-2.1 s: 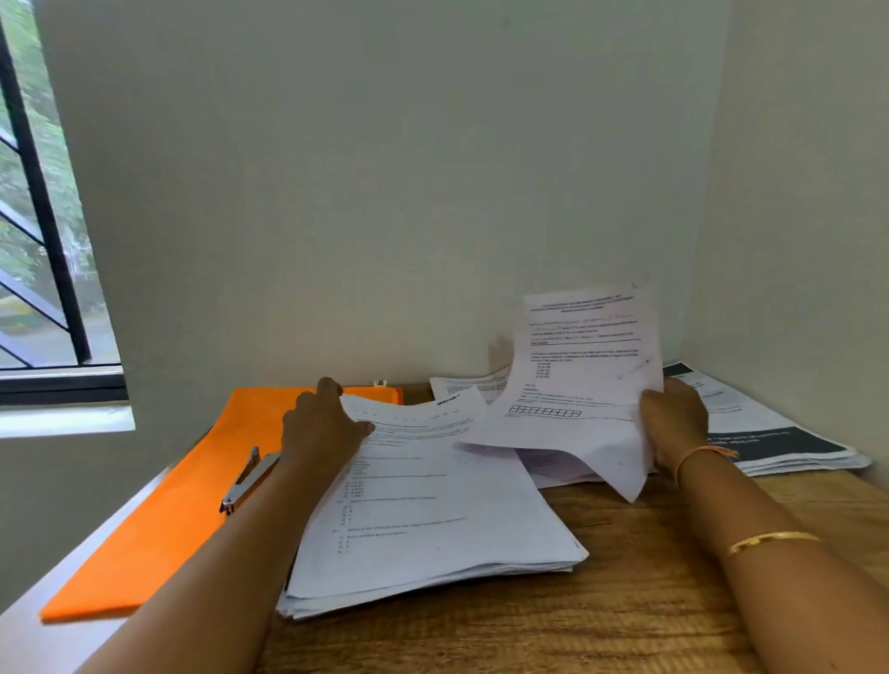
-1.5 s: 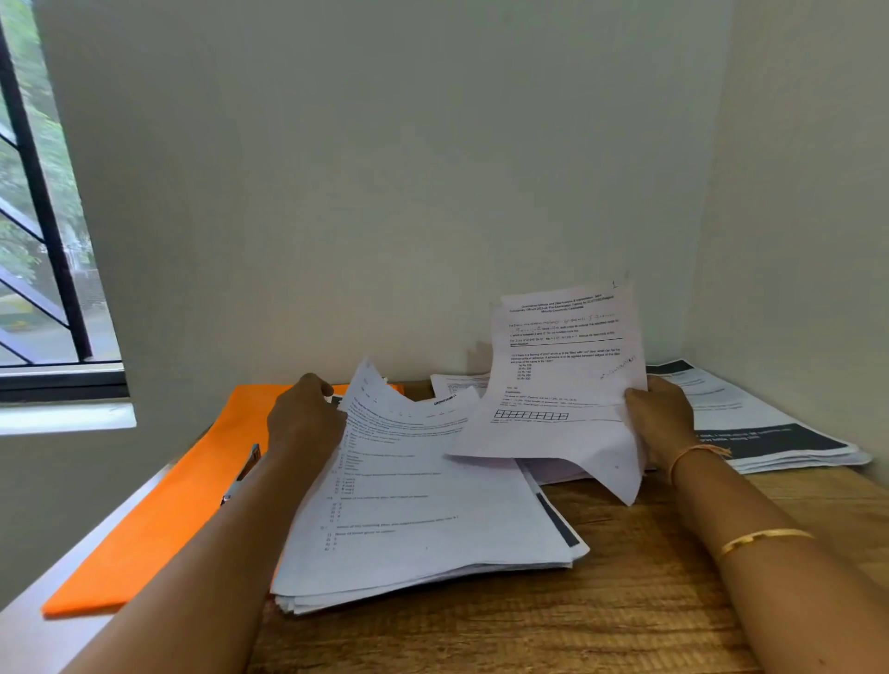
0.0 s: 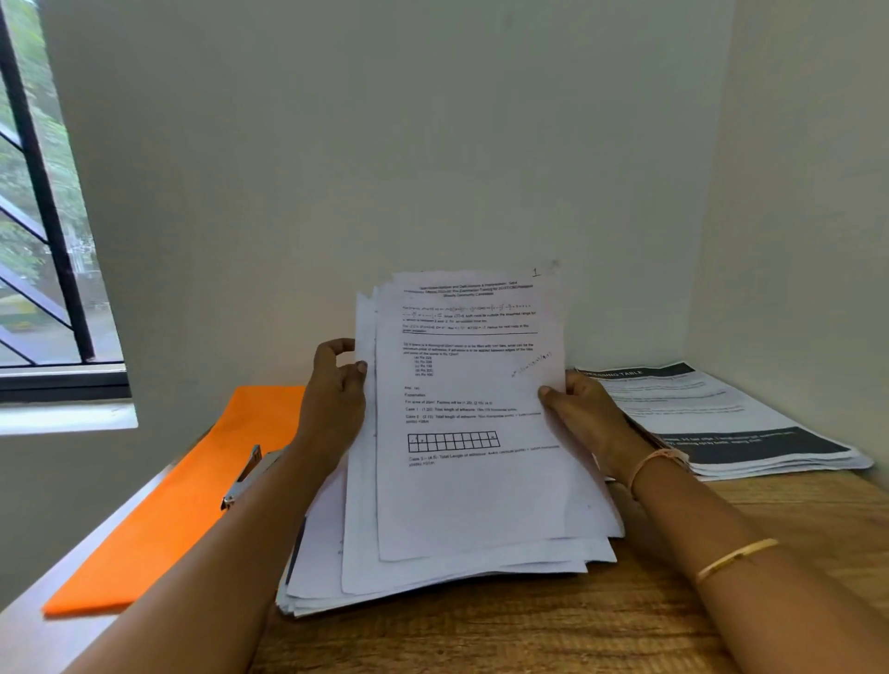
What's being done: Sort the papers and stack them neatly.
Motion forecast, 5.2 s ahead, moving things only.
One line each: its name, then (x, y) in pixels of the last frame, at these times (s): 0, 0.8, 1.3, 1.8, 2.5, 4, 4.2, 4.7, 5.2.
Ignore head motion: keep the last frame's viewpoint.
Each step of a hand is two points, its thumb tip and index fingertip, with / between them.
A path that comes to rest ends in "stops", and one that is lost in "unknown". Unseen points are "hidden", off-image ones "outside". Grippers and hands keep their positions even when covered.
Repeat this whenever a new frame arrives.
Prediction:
worksheet with grid diagram: (475, 414) (582, 394) (583, 400) (574, 404) (571, 402) (547, 342) hidden hidden hidden
multiple-choice question sheet: (364, 466) (562, 483) (563, 485) (557, 491) (554, 491) hidden hidden hidden hidden
worksheet with handwritten notes: (322, 535) (322, 535) (322, 535) (428, 487) (417, 463) (450, 422) (456, 425) (477, 429) (576, 402)
left hand: (359, 360)/(358, 341) (367, 443)/(326, 400) (370, 451)/(330, 412) (365, 455)/(327, 421) (344, 402)/(329, 423) (358, 369)/(361, 366) (373, 369)/(367, 363) (385, 368)/(359, 342) (410, 452)/(374, 403)
right hand: (540, 389)/(531, 381) (667, 384)/(649, 381) (664, 395)/(643, 387) (651, 396)/(641, 386) (651, 400)/(636, 388) (533, 404)/(521, 391) (540, 371)/(517, 383) (542, 404)/(535, 391) (649, 400)/(642, 383)

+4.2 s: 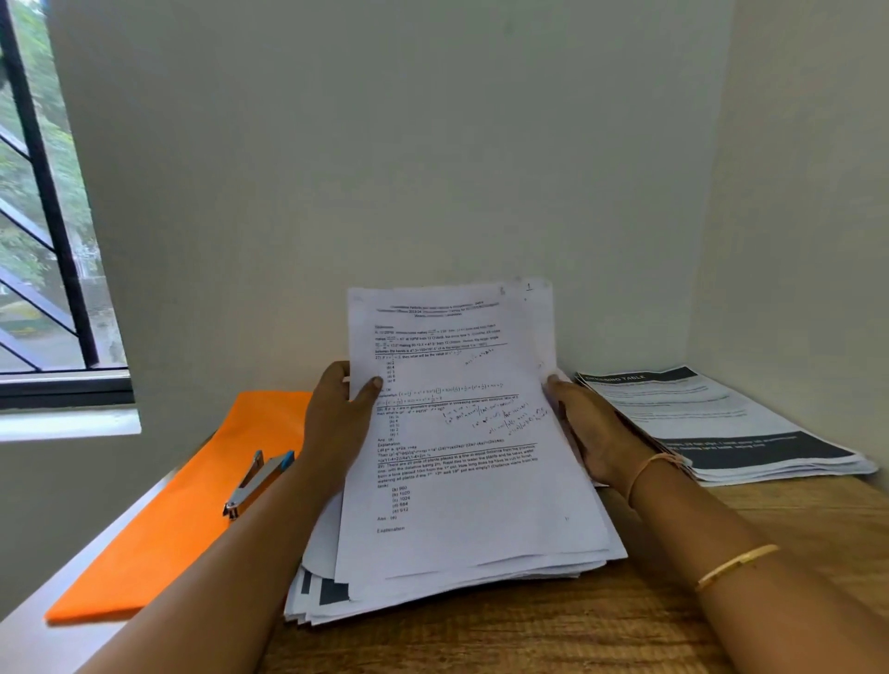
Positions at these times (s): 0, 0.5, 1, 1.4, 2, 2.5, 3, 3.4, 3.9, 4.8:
worksheet with handwritten notes: (458, 431) (479, 434) (578, 407) (571, 403) (689, 423) outside (874, 531) (806, 495) stops
2748 Wipe Baseboards sheet: (320, 549) (320, 549) (320, 549) (320, 549) (320, 549) (320, 549) (320, 549) (429, 484) (435, 481) (484, 443)
2754 Deep Clean Carpet sheet: (423, 580) (423, 580) (423, 580) (423, 580) (423, 580) (423, 580) (423, 580) (423, 580) (423, 580) (469, 563)
left hand: (375, 375)/(369, 369) (387, 373)/(361, 347) (412, 458)/(376, 408) (412, 458)/(367, 407) (410, 455)/(367, 412) (411, 454)/(367, 412) (411, 457)/(366, 415) (407, 460)/(361, 414) (410, 455)/(361, 408) (402, 420)/(395, 391)
right hand: (542, 376)/(519, 388) (544, 408)/(537, 396) (651, 405)/(645, 388) (638, 412)/(632, 395) (757, 378)/(758, 395) (857, 456)/(857, 417) (727, 416)/(717, 390) (500, 436)/(502, 411) (505, 433)/(502, 440) (562, 406)/(558, 400)

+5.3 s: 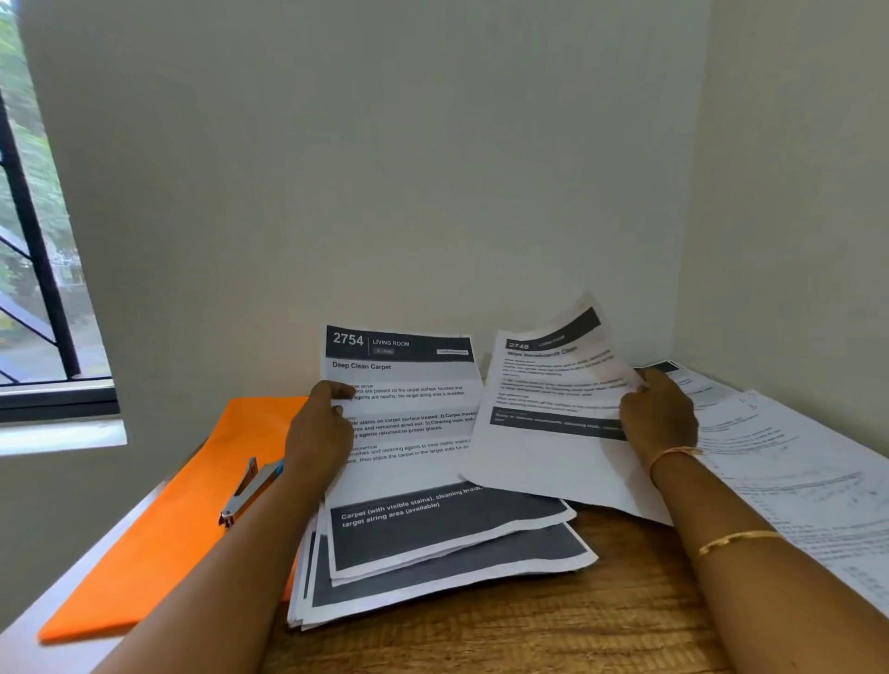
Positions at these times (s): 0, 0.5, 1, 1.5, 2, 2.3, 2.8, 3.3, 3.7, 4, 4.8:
2748 Wipe Baseboards sheet: (563, 420) (572, 422) (554, 412) (467, 451) (471, 455) (536, 425) (563, 427) (556, 423) (546, 379) (529, 367) hidden
2754 Deep Clean Carpet sheet: (417, 452) (418, 442) (415, 456) (349, 516) (353, 517) (480, 512) (514, 503) (514, 503) (537, 565) (489, 577) (527, 435)
3639 Wipe Skincare Bottles sheet: hidden hidden (330, 384) (356, 378) (358, 372) (394, 432) (382, 407) (339, 365) (453, 442) (457, 440) (560, 312)
left hand: (331, 411)/(352, 390) (341, 397)/(336, 385) (357, 402)/(320, 381) (368, 392)/(369, 393) (370, 385)/(377, 386) (354, 388)/(354, 368) (312, 399)/(305, 359) (288, 415)/(256, 390) (373, 408)/(378, 375) (382, 413)/(375, 376) (346, 411)/(337, 373)
right hand: (641, 393)/(637, 377) (642, 390)/(631, 376) (642, 396)/(628, 386) (539, 419)/(536, 418) (536, 415)/(531, 406) (615, 398)/(619, 364) (636, 397)/(633, 382) (634, 403)/(628, 390) (561, 416)/(545, 397) (542, 378)/(519, 391) (642, 324)/(643, 306)

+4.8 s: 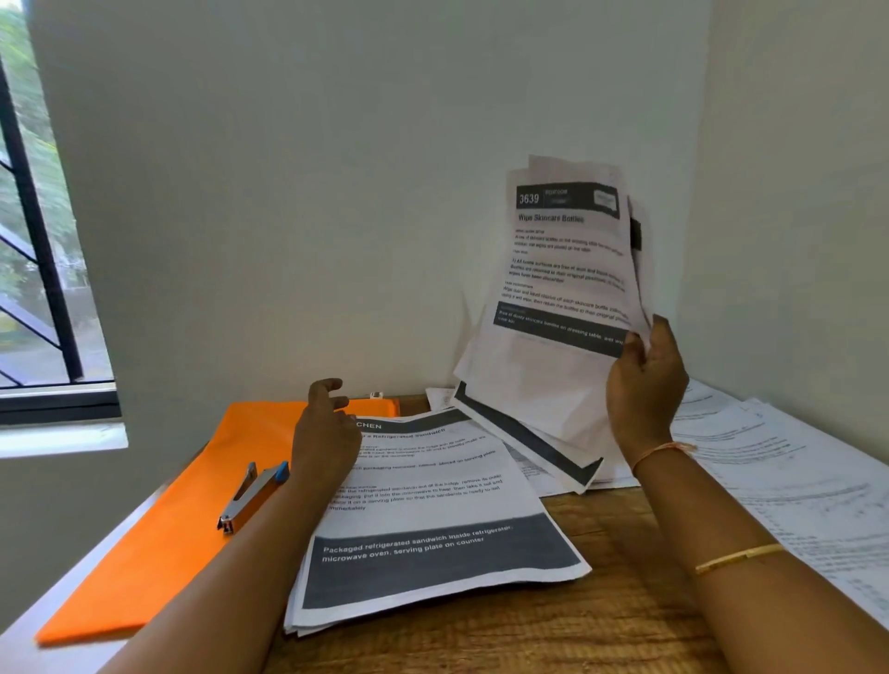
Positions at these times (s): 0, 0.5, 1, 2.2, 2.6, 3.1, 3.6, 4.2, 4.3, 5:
2754 Deep Clean Carpet sheet: (525, 442) (570, 465) (569, 492) (551, 376) (479, 527) (499, 461) (392, 273) (418, 262) (423, 254) hidden
3639 Wipe Skincare Bottles sheet: (558, 320) (542, 348) (576, 386) (654, 318) (482, 397) (447, 316) (469, 362) (476, 352) (486, 347) (542, 333)
left hand: (346, 416)/(337, 378) (352, 432)/(345, 394) (360, 447)/(346, 407) (444, 453)/(444, 435) (393, 373)/(427, 407) (400, 350)/(382, 321) (419, 375)/(410, 355) (425, 394)/(422, 362) (428, 396)/(425, 360) (414, 420)/(384, 375)
right hand: (641, 333)/(642, 314) (575, 352)/(594, 321) (642, 391)/(628, 391) (667, 380)/(665, 375) (547, 409)/(537, 394) (551, 336)/(553, 322) (527, 367)/(528, 360) (519, 372)/(522, 364) (538, 368)/(530, 354) (630, 352)/(619, 351)

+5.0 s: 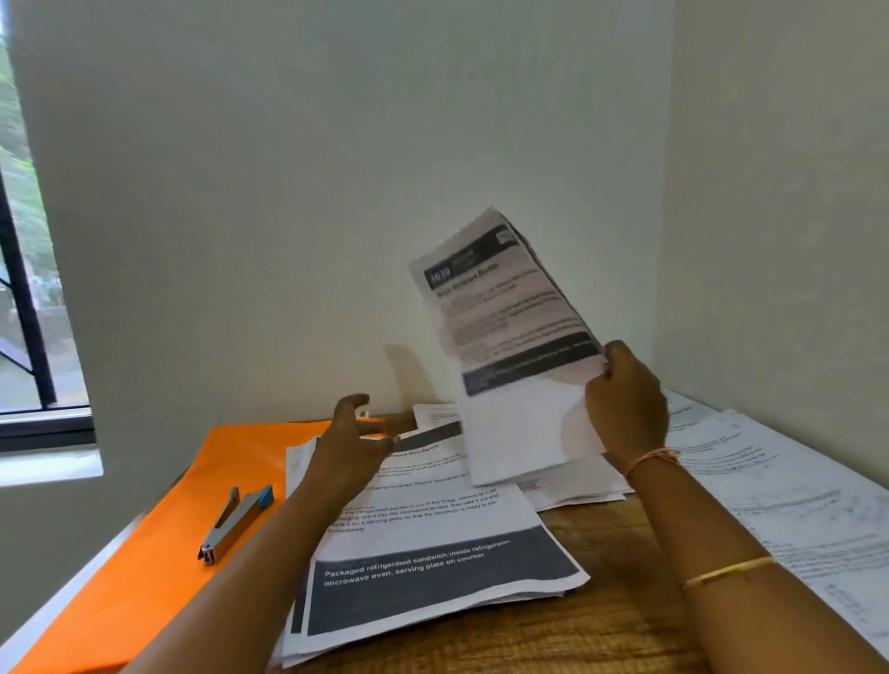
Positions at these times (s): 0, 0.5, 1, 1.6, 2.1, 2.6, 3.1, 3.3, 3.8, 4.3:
3639 Wipe Skincare Bottles sheet: (525, 350) (570, 436) (558, 461) (551, 465) (565, 536) stops
Kitchen refrigerated sandwich sheet: (417, 514) (417, 514) (422, 506) (425, 518) (418, 513) (432, 502) (538, 433) (542, 434) (531, 439) (532, 436)
left hand: (400, 439)/(369, 395) (410, 493)/(392, 446) (407, 500)/(394, 449) (403, 506)/(400, 461) (405, 505)/(398, 462) (403, 500)/(364, 443) (386, 497)/(343, 447) (383, 497)/(337, 447) (375, 498)/(316, 444) (363, 501)/(297, 460)
right hand: (610, 367)/(599, 367) (641, 408)/(639, 404) (581, 446)/(594, 432) (549, 431)/(557, 408) (482, 458)/(489, 446) (505, 436)/(508, 450) (615, 408)/(605, 403) (619, 415)/(609, 420) (607, 412)/(598, 424) (608, 417)/(597, 425)

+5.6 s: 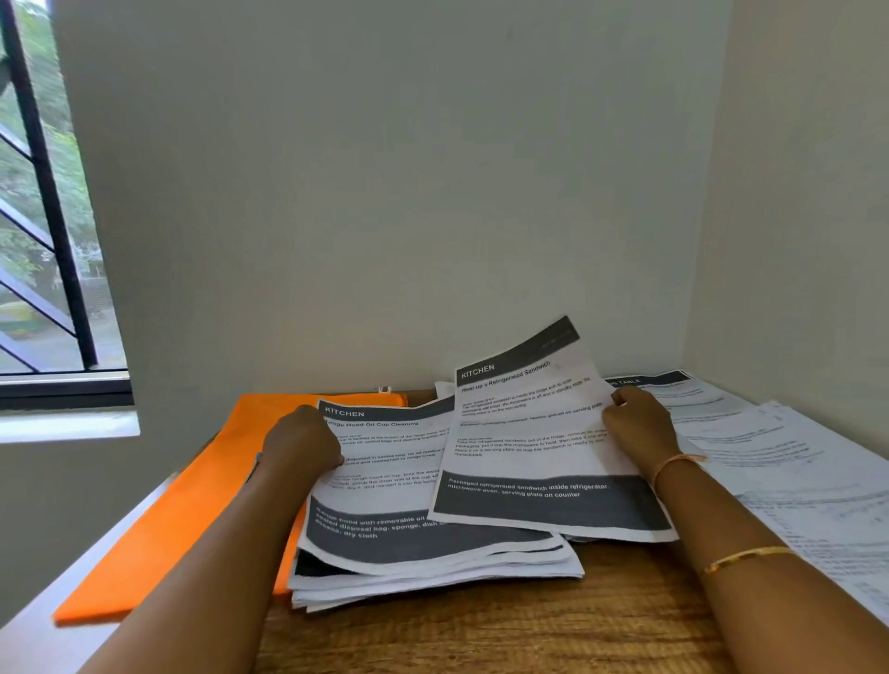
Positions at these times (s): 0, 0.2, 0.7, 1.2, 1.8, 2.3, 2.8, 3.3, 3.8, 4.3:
Kitchen refrigerated sandwich sheet: (535, 438) (539, 434) (567, 402) (576, 404) (471, 556) (553, 519) (566, 518) (565, 520) (578, 490) (577, 487)
Kitchen range hood sheet: (400, 475) (396, 468) (358, 395) (368, 398) (450, 423) (537, 429) (545, 427) (544, 428) (578, 400) (580, 396)
Dressing Table powder compact sheet: hidden hidden (448, 503) (448, 503) (448, 503) (448, 503) (417, 486) (406, 457) (357, 397) (381, 402)
left hand: (334, 453)/(307, 434) (320, 429)/(310, 438) (255, 386)/(255, 387) (266, 391)/(267, 393) (357, 379)/(358, 377) (389, 438)/(354, 398) (371, 453)/(336, 397) (341, 394)/(332, 403) (260, 377)/(262, 376) (277, 384)/(275, 383)
right hand: (615, 410)/(611, 413) (622, 409)/(613, 413) (656, 400)/(644, 385) (661, 403)/(648, 389) (538, 379)/(516, 393) (610, 405)/(594, 390) (618, 411)/(608, 396) (616, 408)/(605, 400) (661, 405)/(648, 399) (658, 409)/(638, 401)

